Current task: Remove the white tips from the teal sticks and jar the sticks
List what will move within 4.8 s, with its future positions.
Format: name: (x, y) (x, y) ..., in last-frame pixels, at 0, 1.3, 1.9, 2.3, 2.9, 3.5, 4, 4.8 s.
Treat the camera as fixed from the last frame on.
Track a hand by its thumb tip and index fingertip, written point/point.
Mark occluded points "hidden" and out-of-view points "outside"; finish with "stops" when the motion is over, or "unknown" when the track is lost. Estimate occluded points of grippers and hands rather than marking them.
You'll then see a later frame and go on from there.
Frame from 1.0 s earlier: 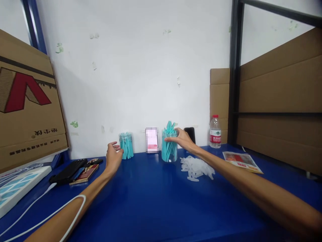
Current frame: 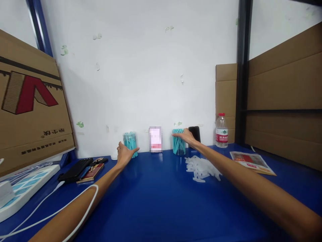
clear plastic jar: (130, 145) (169, 167) (152, 173) (149, 174) (113, 141) (138, 144) stops
large batch of teal sticks: (131, 146) (169, 168) (157, 175) (155, 179) (154, 176) (153, 178) (165, 182) (160, 183)
left hand: (138, 147)/(121, 141) (159, 180)/(166, 159) (142, 185)/(153, 160) (139, 185)/(152, 160) (107, 150)/(110, 133) (135, 149)/(124, 138) (158, 221)/(165, 177) (154, 203)/(153, 199)

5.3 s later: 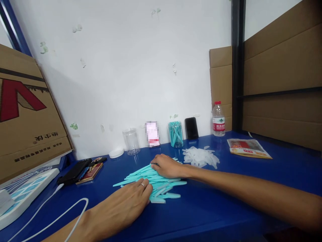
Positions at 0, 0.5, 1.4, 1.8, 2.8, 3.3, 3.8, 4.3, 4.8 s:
large batch of teal sticks: (156, 180) (156, 187) (161, 183) stops
bunch of teal sticks: hidden hidden (136, 161) (146, 126) (124, 152) (124, 153) (128, 141) (171, 136) (168, 113)
left hand: (143, 198)/(150, 198) (131, 219)/(154, 201) (121, 176)/(125, 171) (155, 130)/(150, 133) (139, 147)/(133, 155) (136, 146)/(131, 156) (142, 141)/(133, 146) (178, 143)/(167, 149) unknown
right hand: (152, 165)/(155, 172) (152, 168)/(157, 176) (161, 135)/(157, 142) (142, 111)/(141, 108) (113, 137)/(120, 140) (120, 140)/(121, 140) (126, 126)/(134, 133) (165, 119)/(162, 129) (159, 132)/(149, 115)

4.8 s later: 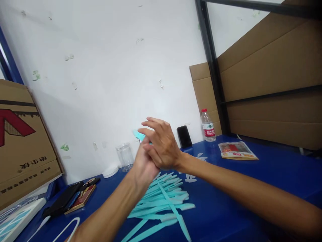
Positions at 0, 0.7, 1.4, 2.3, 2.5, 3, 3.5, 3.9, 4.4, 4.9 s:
bunch of teal sticks: (142, 139) (163, 154) (167, 153) (146, 169) stops
bunch of teal sticks: hidden hidden hidden hidden hidden (162, 175) (155, 168) (152, 147) (142, 143) (133, 132)
right hand: (146, 149)/(136, 135) (160, 136)/(160, 143) (168, 124)/(179, 137) (185, 153)/(194, 157) (184, 151)/(196, 156) (185, 153)/(194, 157) (182, 150)/(190, 155) (155, 130)/(154, 137) (148, 122)/(144, 128) (148, 126)/(146, 137)

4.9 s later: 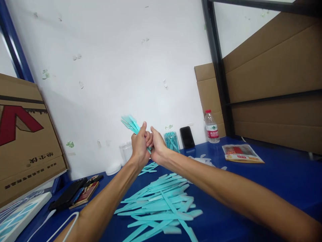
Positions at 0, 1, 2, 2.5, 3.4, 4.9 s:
bunch of teal sticks: (137, 131) (164, 156) (148, 159) (155, 147) (140, 154) (149, 166)
single teal stick: hidden hidden (186, 140) (170, 160) hidden hidden
left hand: (149, 124)/(145, 140) (168, 157)/(164, 169) (145, 161)/(136, 174) (158, 150)/(153, 162) (140, 158)/(141, 160) (177, 174)/(169, 173)
right hand: (152, 126)/(149, 137) (158, 141)/(172, 151) (194, 118)/(203, 130) (173, 138)/(185, 148) (186, 154)/(190, 159) (176, 154)/(186, 161)

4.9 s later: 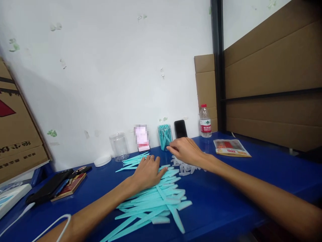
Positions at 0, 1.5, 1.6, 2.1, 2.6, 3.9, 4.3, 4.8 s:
bunch of teal sticks: (162, 171) (153, 142) (139, 129) (133, 132) (140, 130) (155, 145) (156, 147) (155, 145)
left hand: (168, 167)/(160, 165) (161, 146)/(156, 145) (148, 127)/(142, 137) (131, 118)/(142, 121) (148, 121)/(147, 144) (155, 143)/(154, 156) (156, 148)/(152, 163) (154, 143)/(149, 159)
right hand: (169, 147)/(177, 154) (149, 116)/(144, 129) (155, 111)/(144, 121) (143, 138)/(149, 152) (153, 123)/(149, 133) (153, 124)/(164, 136) (153, 132)/(163, 144) (155, 126)/(169, 136)

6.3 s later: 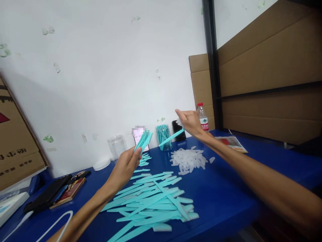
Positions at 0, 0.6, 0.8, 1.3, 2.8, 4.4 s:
bunch of teal sticks: (143, 143) (161, 152) (149, 155) (139, 157) (135, 160) (135, 160)
bunch of teal sticks: hidden hidden hidden hidden (147, 179) (142, 133)
single teal stick: (172, 138) (156, 153) (150, 158) (137, 172) hidden hidden
left hand: (139, 151)/(135, 163) (163, 159)/(160, 174) (145, 162)/(142, 173) (135, 158)/(134, 157) (141, 187)/(142, 181) (154, 137)/(144, 146)
right hand: (179, 106)/(189, 118) (146, 138)/(159, 147) (168, 122)/(176, 132) (177, 146)/(179, 148) (160, 167)/(165, 171) (136, 111)/(138, 108)

